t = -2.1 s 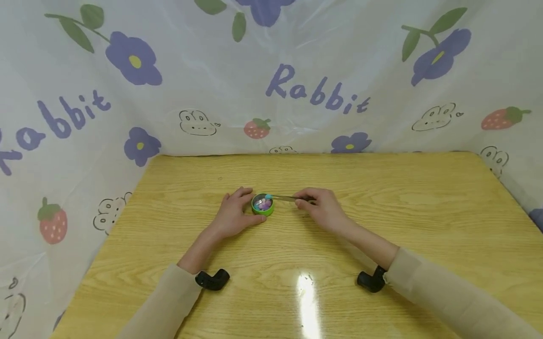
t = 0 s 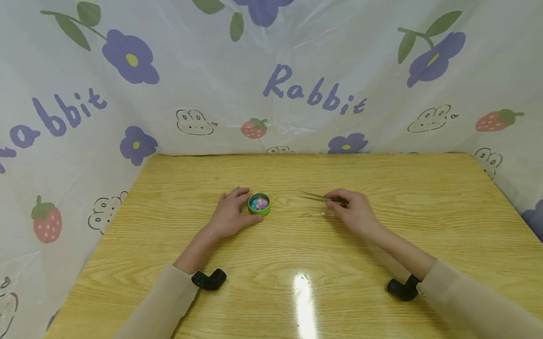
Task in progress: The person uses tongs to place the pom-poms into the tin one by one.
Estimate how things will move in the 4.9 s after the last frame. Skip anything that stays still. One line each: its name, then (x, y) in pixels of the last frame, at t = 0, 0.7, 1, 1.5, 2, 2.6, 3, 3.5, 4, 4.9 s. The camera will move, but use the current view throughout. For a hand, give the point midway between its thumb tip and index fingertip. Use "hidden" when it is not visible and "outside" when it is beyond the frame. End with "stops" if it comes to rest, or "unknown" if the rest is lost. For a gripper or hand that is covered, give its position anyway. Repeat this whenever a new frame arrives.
metal tweezers: (324, 198) (347, 208) (351, 213) (350, 215) (349, 216) (349, 215) (349, 215) (346, 212) (335, 199) (311, 193)
white pom-pom: (323, 214) (323, 214) (323, 214) (323, 214) (323, 214) (323, 213) (323, 213) (321, 210) (308, 198) (285, 191)
right hand: (317, 200) (341, 210) (344, 214) (343, 217) (341, 216) (341, 218) (341, 217) (339, 214) (328, 202) (304, 196)

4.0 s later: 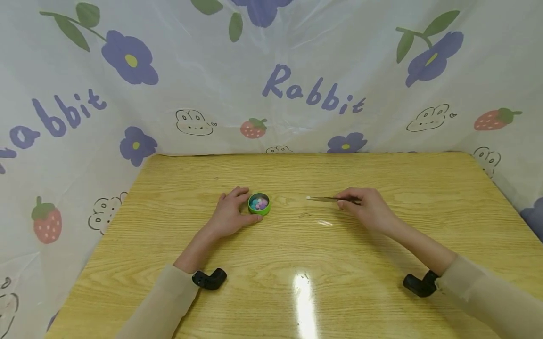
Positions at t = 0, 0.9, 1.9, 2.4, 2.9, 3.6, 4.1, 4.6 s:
metal tweezers: (334, 199) (311, 192) (285, 197) (283, 195) (292, 193) (317, 193) (346, 192) (364, 196)
white pom-pom: (308, 198) (285, 191) (261, 196) hidden hidden hidden hidden hidden
right hand: (328, 201) (304, 195) (280, 198) (278, 197) (284, 195) (310, 195) (338, 196) (357, 199)

